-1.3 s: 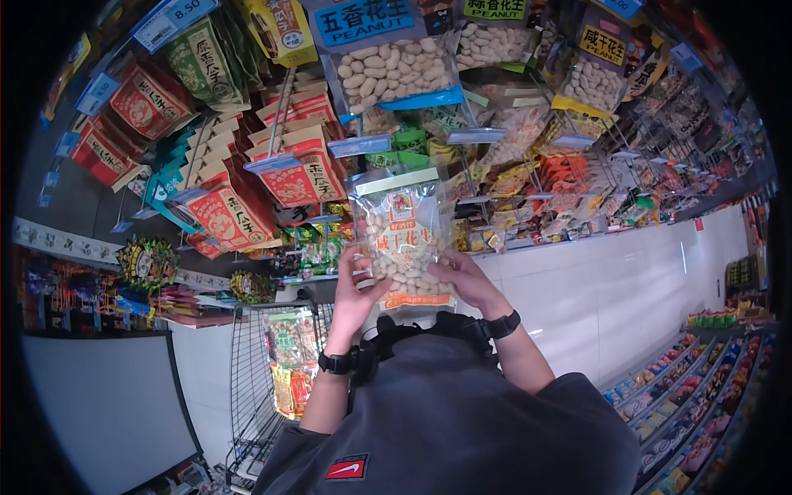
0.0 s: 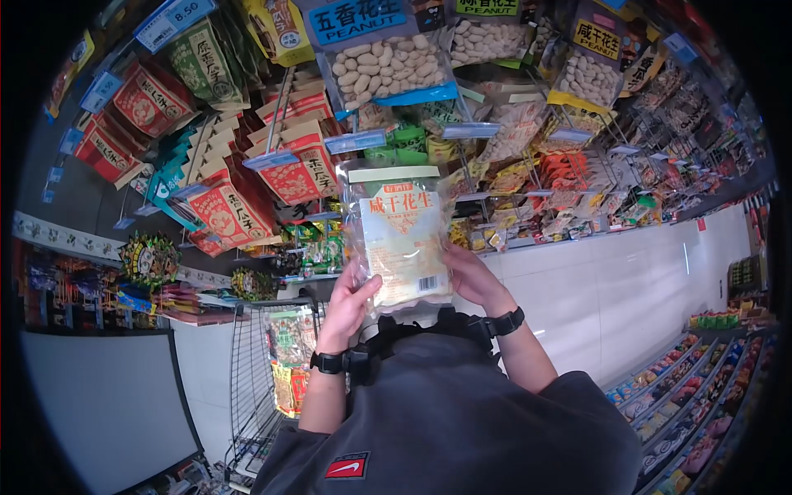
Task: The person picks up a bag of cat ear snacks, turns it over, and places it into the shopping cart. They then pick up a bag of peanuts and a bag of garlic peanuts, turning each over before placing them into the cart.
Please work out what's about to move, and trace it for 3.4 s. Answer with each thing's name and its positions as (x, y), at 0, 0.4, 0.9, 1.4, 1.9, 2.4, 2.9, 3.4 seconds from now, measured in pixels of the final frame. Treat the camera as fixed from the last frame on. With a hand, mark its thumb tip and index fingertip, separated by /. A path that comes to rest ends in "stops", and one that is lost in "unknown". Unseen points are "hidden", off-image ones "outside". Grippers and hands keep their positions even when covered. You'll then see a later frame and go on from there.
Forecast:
clear bag of peanuts with orange lettering: (401, 235) (406, 231) (402, 227) (399, 242) (405, 239) (402, 235) (404, 263) (401, 237)
left hand: (377, 279)/(373, 252) (382, 276)/(371, 249) (420, 284)/(390, 249) (376, 273)/(382, 250) (372, 268)/(375, 256) (375, 262)/(375, 250) (377, 273)/(373, 251) (362, 264)/(361, 248)
right hand: (447, 255)/(432, 241) (441, 259)/(430, 245) (426, 272)/(421, 250) (439, 246)/(439, 228) (444, 254)/(440, 242) stops

